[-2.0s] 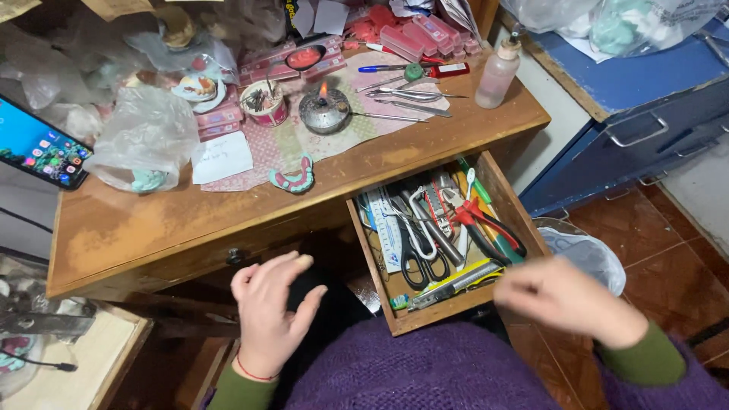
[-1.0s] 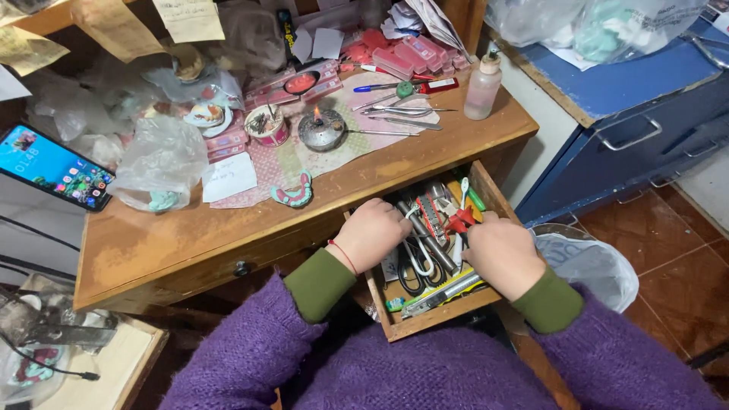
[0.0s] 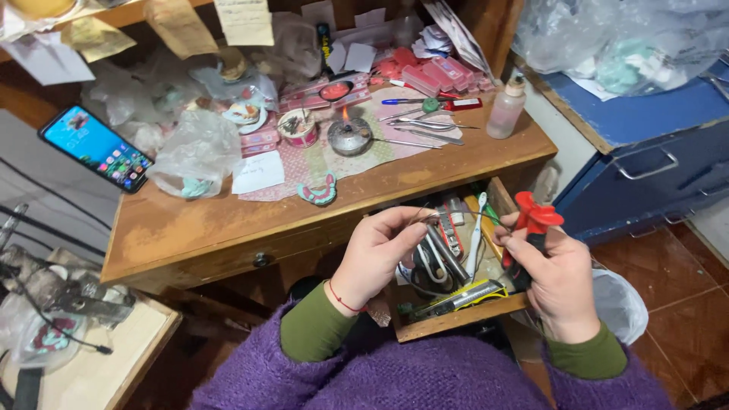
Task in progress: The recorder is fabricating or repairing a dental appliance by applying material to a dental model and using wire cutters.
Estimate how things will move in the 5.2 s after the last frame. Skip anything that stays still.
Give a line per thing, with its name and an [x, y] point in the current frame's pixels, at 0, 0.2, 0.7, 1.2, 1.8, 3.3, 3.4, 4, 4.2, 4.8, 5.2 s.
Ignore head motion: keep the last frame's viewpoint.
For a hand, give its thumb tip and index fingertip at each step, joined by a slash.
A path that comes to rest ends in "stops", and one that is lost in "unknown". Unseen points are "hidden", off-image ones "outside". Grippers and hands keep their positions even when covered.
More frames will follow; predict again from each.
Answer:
red and black wire cutters: [533, 225] [539, 230] [539, 242] [536, 241] [533, 242] [544, 221] [542, 218] [458, 272] stops
coil of thin metal wire: [458, 253] [456, 248] [451, 257] [446, 264] [441, 267] [426, 238] [418, 235] [401, 256] [402, 257] [408, 259] [409, 258]
left hand: [422, 229]/[434, 215] [412, 229]/[418, 199] [411, 229]/[411, 216] [398, 222]/[405, 215] [397, 228]/[395, 190] [388, 236]/[377, 198] [381, 233]/[370, 196] [389, 258]/[393, 207] [398, 271]/[408, 209] [402, 274]/[412, 211] [406, 275]/[416, 214]
right hand: [512, 242]/[512, 238] [521, 243]/[519, 237] [517, 262]/[513, 250] [511, 265]/[509, 265] [508, 267]/[507, 268] [515, 235]/[517, 235] [504, 248]/[513, 240] [477, 305]/[443, 269] [476, 307]/[444, 274] stops

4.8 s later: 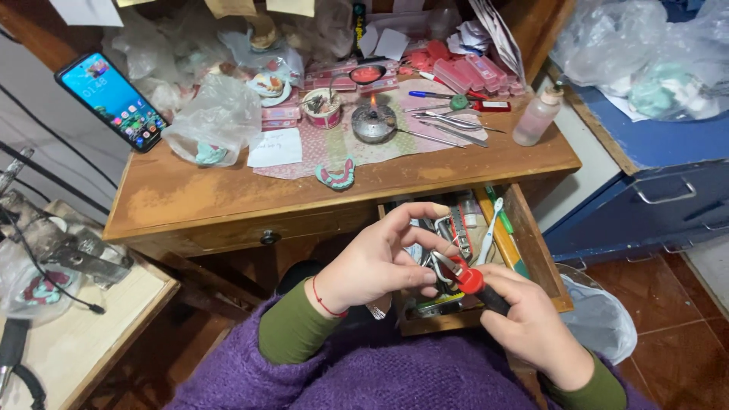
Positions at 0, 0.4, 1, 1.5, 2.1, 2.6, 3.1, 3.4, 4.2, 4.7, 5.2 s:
red and black wire cutters: [472, 281] [472, 282] [473, 284] [473, 284] [477, 301] [481, 307] [574, 295] [603, 293] [528, 309] [507, 340] [510, 358]
coil of thin metal wire: [434, 260] [435, 259] [435, 261] [435, 260] [444, 286] [461, 301] [458, 218] [468, 237] [483, 286] [449, 299] [362, 284]
left hand: [428, 275]/[442, 212] [432, 276]/[446, 216] [430, 276]/[445, 217] [429, 276]/[446, 218] [436, 300]/[464, 277] [447, 319]/[479, 300] [469, 274]/[508, 263] [476, 287]/[501, 278] [456, 275]/[485, 265] [410, 276]/[418, 270] [286, 234]/[283, 243]
right hand: [488, 314]/[462, 282] [489, 314]/[463, 282] [493, 316]/[465, 283] [490, 315]/[466, 283] [494, 321]/[468, 275] [486, 314]/[482, 293] [570, 315]/[576, 283] [586, 301]/[601, 280] [519, 316]/[527, 292] [502, 348]/[510, 313] [514, 375]/[522, 344]

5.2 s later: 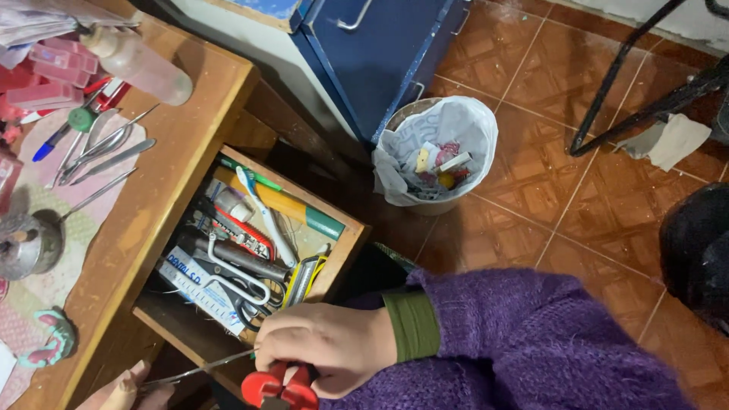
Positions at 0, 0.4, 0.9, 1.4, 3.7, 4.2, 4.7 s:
red and black wire cutters: [280, 389] [293, 370] [302, 358] [299, 355] hidden hidden [288, 222]
coil of thin metal wire: [199, 370] [194, 363] [197, 354] [195, 364] hidden hidden [189, 226]
left hand: [130, 373]/[149, 367] [102, 359]/[125, 358] [147, 326]/[171, 330] [98, 344]/[130, 348] unknown
right hand: [307, 385]/[276, 369] [299, 378]/[286, 357] [298, 371]/[289, 355] [301, 373]/[287, 345] unknown

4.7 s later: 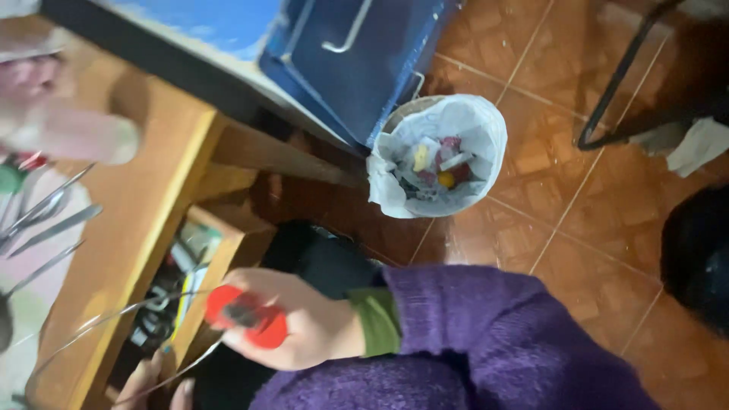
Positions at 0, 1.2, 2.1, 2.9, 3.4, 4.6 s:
red and black wire cutters: [246, 317] outside outside outside outside outside
coil of thin metal wire: [125, 347] outside outside outside outside outside
right hand: [227, 337]/[222, 323] outside outside outside outside outside

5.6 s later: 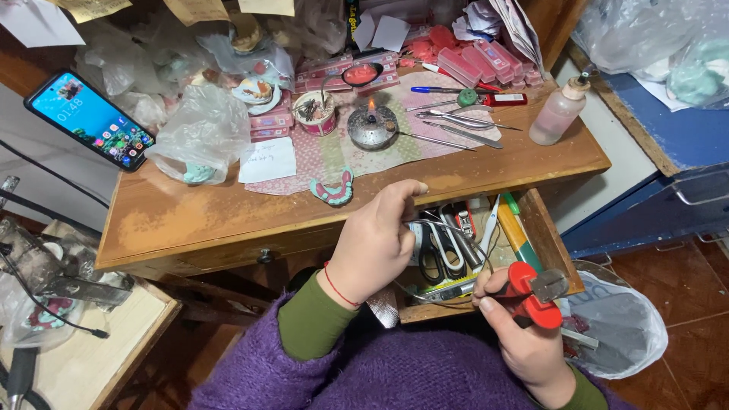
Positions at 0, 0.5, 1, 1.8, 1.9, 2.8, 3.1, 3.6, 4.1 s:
red and black wire cutters: [533, 296] [538, 265] [542, 235] [488, 268] [487, 267] [482, 265] stops
coil of thin metal wire: [449, 259] [449, 263] [423, 284] [434, 233] [433, 235] [430, 240] [430, 240] [432, 240] [424, 239]
left hand: [403, 226]/[418, 186] [419, 240]/[417, 194] [427, 243]/[421, 211] [420, 257]/[410, 182] [421, 263]/[414, 186] [424, 265]/[426, 199] [425, 265]/[427, 199] [425, 264]/[428, 200] [426, 274]/[452, 232]
right hand: [483, 304]/[489, 289] [496, 281]/[501, 264] [530, 259]/[550, 241] [507, 302]/[473, 250] [508, 302]/[472, 250] [501, 301]/[473, 263] [501, 300]/[473, 262] [501, 300]/[474, 266] [500, 299]/[478, 270]

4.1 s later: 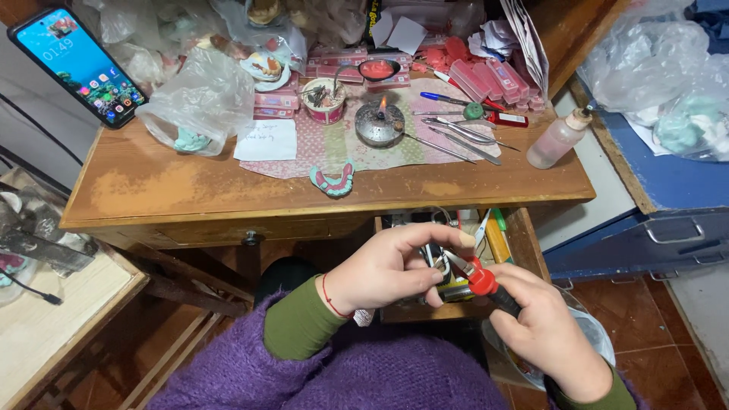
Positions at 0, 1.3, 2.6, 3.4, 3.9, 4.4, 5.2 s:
red and black wire cutters: [482, 281] [469, 286] [470, 279] [468, 268] [480, 275] [549, 311] [563, 279]
coil of thin metal wire: [439, 243] [417, 237] [412, 230] [409, 229] [398, 224] [434, 222] [471, 268]
left hand: [436, 277]/[467, 240] [443, 288]/[458, 261] [431, 279]/[458, 251] [435, 274]/[458, 246] [442, 278]/[470, 248] [480, 297]/[506, 267] [482, 341]/[492, 344]
right hand: [497, 312]/[479, 281] [494, 309]/[478, 283] [493, 308]/[478, 272] [480, 288]/[477, 260] [491, 297]/[487, 263] [575, 348]/[547, 308] [559, 312]/[551, 274]

